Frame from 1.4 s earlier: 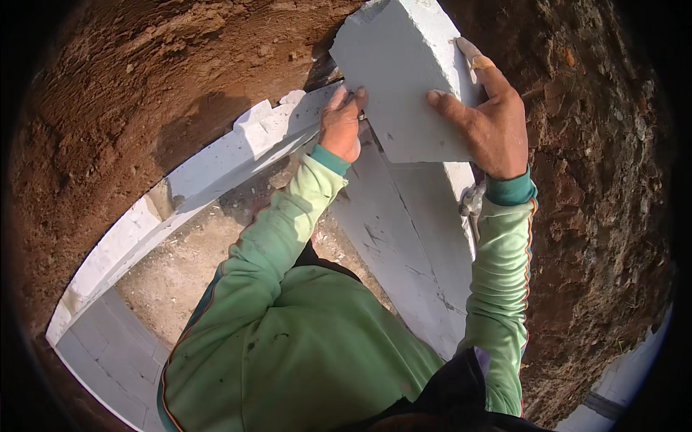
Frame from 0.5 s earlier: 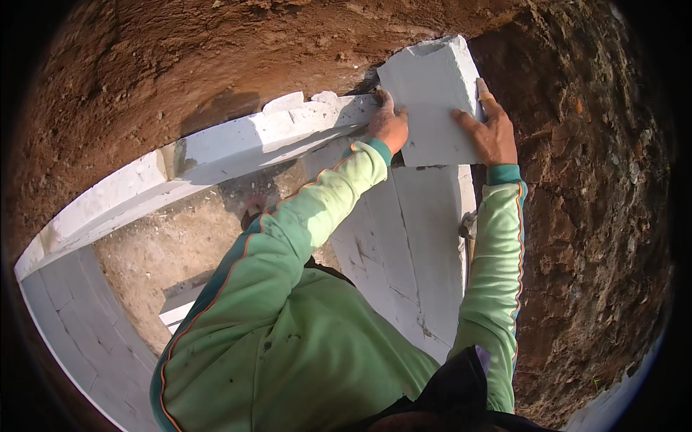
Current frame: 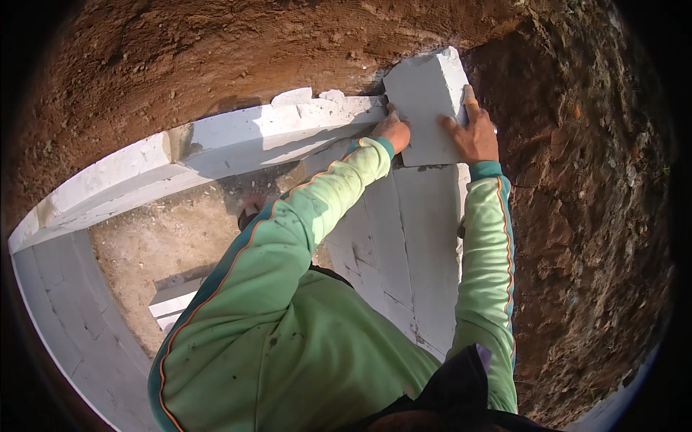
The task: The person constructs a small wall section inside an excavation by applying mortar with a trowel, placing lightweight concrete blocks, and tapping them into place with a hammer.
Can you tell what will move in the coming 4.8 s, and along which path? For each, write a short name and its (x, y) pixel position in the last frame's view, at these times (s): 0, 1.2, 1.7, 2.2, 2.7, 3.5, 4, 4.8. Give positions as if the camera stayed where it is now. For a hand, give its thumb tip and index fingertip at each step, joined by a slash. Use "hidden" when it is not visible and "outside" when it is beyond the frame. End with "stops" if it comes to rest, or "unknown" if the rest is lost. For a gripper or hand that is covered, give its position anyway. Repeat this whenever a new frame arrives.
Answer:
white cut concrete block: (426, 107) (432, 118) (442, 118) (442, 120) (440, 112) (438, 107) (430, 105) (431, 106)
wooden-handled ball-peen hammer: (462, 232) hidden (468, 269) (471, 271) (480, 269) (569, 196) (530, 86) (520, 105)
left hand: (407, 124)/(396, 106) (400, 157)/(388, 120) (461, 114)/(403, 74) (454, 115)/(423, 64) (432, 169)/(474, 158) (434, 171)/(468, 163) (440, 171)/(465, 165) (435, 175)/(465, 170)
right hand: (445, 121)/(469, 91) (447, 126)/(471, 105) (458, 282)/(476, 273) (461, 280)/(472, 280) (462, 284)/(454, 283) (549, 216)/(562, 197) (516, 130)/(526, 111) (510, 150)/(520, 131)

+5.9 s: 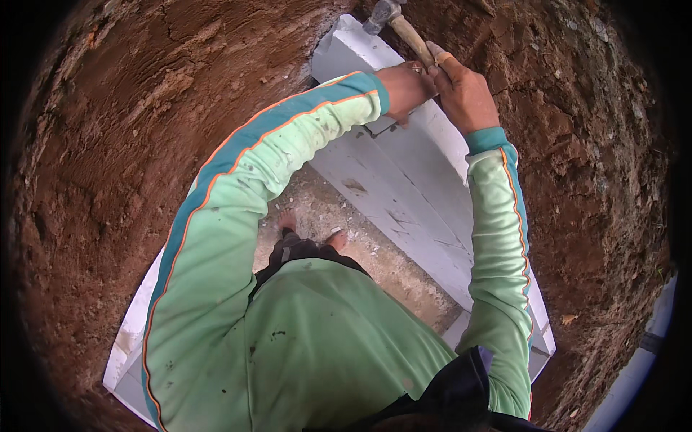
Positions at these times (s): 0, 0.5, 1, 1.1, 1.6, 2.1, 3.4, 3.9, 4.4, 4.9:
wooden-handled ball-peen hammer: (416, 45) (440, 45) (456, 30) (414, 46) (411, 44) (439, 39) hidden outside outside outside
left hand: (402, 119)/(425, 94) (395, 119)/(424, 87) (392, 119)/(418, 86) (391, 120)/(416, 91) (396, 120)/(416, 93) (400, 121)/(418, 88) (326, 228)/(328, 198) (311, 220)/(307, 193) (315, 218)/(310, 191) (328, 207)/(322, 171)
right hand: (434, 69)/(433, 53) (455, 72)/(456, 48) (459, 59)/(467, 31) (433, 73)/(435, 47) (432, 69)/(432, 45) (441, 59)/(444, 35) unknown

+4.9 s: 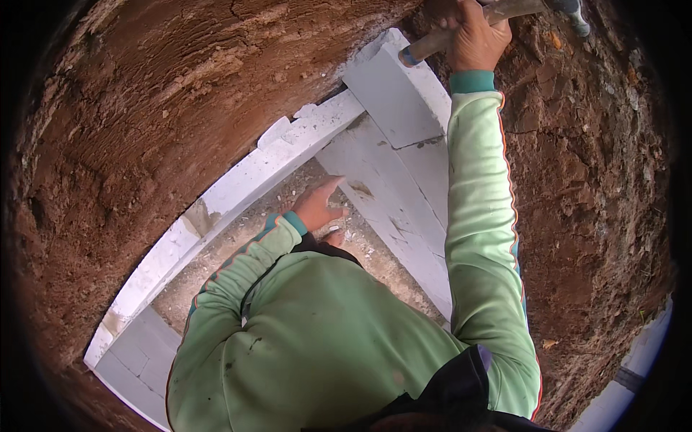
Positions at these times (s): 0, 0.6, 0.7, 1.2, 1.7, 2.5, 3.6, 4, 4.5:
white cut concrete block: (396, 91) (400, 79) (397, 79) (398, 79) (409, 97) (403, 92) stops
wooden-handled ball-peen hammer: (492, 14) (549, 165) (539, 178) (521, 190) (528, 155) (513, 124) (451, 72) (533, 118) (492, 141)
left hand: (342, 210)/(340, 174) (415, 134)/(453, 91) (418, 137)/(448, 98) (423, 137)/(447, 102) (406, 113)/(438, 82) (416, 146)/(421, 96) (391, 123)/(369, 103) (401, 65)/(350, 55) (406, 74)/(366, 68)
right hand: outside (546, 175)/(544, 160) (537, 188)/(535, 174) (514, 198)/(519, 183) (513, 166)/(525, 146) (512, 137)/(523, 111) (453, 84)/(457, 61) (533, 128)/(539, 105) (487, 159)/(499, 134)

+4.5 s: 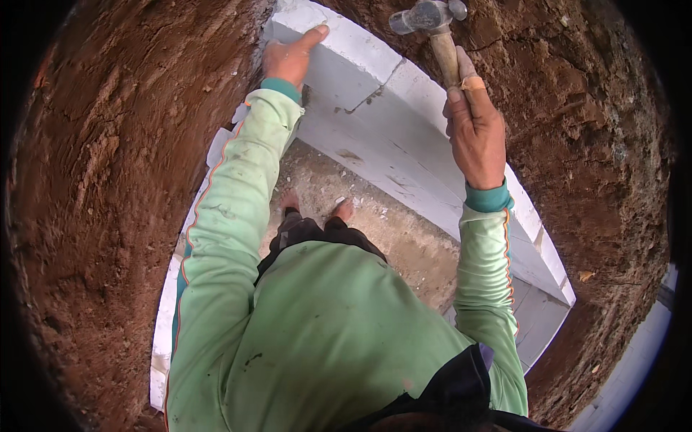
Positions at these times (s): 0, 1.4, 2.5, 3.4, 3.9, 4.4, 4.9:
wooden-handled ball-peen hammer: (449, 70) (320, 131) (348, 150) (431, 155) (402, 238) (404, 266) (397, 265)
flat white block shard: (218, 146) (218, 146) (218, 146) (218, 146) (230, 137) (246, 88) hidden
left hand: (325, 30)/(288, 41) (319, 31)/(301, 31) (320, 29)/(296, 40) (347, 118)/(306, 83) (246, 155)/(217, 139) (257, 90)/(250, 74) (242, 111)/(242, 88)
right hand: (449, 94)/(457, 58) (320, 134)/(322, 126) (346, 159)/(353, 145) (423, 168)/(424, 159) (401, 245)/(404, 239) (398, 271)/(402, 270) (394, 270)/(394, 272)

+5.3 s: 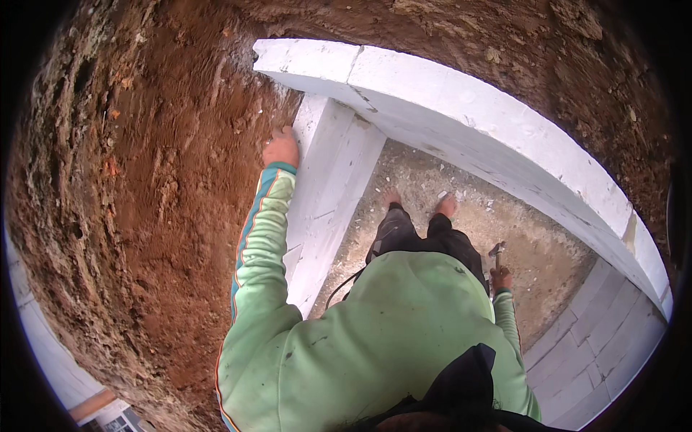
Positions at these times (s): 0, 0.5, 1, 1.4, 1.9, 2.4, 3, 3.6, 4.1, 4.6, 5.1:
wooden-handled ball-peen hammer: (497, 262) (497, 257) (498, 253) (496, 251) (489, 251) (474, 270) (451, 296) (442, 315) (442, 306) stops
wooden-handled steel trowel: hidden hidden hidden hidden hidden hidden (454, 334) (454, 334) (455, 334) (451, 344) (497, 276)
left hand: (287, 140)/(285, 135) (278, 155)/(276, 155) (291, 143)/(263, 133) (304, 158)/(279, 154) (340, 117)/(313, 96) (346, 163)/(315, 132) (373, 210)/(374, 194) (320, 223)/(323, 205) (326, 227)/(329, 202) (315, 138)/(290, 115) (373, 247)/(372, 216)
right hand: (491, 268)/(495, 271) (490, 264)/(495, 265) (490, 260)/(496, 259) (493, 255)/(499, 256) (487, 255)/(491, 257) (467, 294)/(468, 294) (436, 296)/(445, 295) (420, 311)/(425, 312) (449, 329)/(447, 329) (441, 355)/(438, 354) (492, 343)/(498, 324)

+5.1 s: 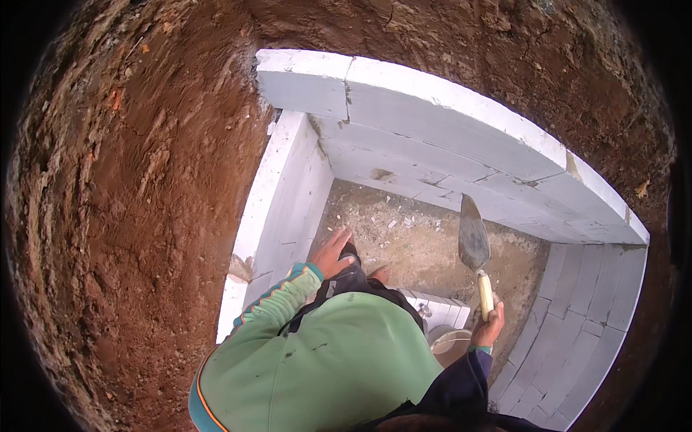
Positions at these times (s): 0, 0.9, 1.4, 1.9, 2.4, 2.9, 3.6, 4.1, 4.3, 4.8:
wooden-handled steel trowel: (476, 251) (463, 121) (415, 122) (388, 96) (387, 161) (416, 102) (374, 83) (466, 232) (456, 303) (445, 333)
left hand: (350, 258)/(345, 228) (320, 285)/(313, 286) (279, 132)/(276, 124) (276, 87)/(288, 93) (319, 259)/(313, 256) (309, 287)/(305, 293) (340, 224)/(337, 209) (383, 122)/(347, 109) (376, 117)/(354, 107) (342, 288)/(331, 272)
right hand: (493, 312)/(491, 296) (505, 168)/(504, 149) (443, 168)/(428, 171) (426, 147)/(435, 122) (406, 192)/(412, 177) (415, 154)/(423, 142) (410, 99)/(424, 98) (462, 265)/(460, 275) (445, 318)/(438, 324) (429, 339)/(429, 342)

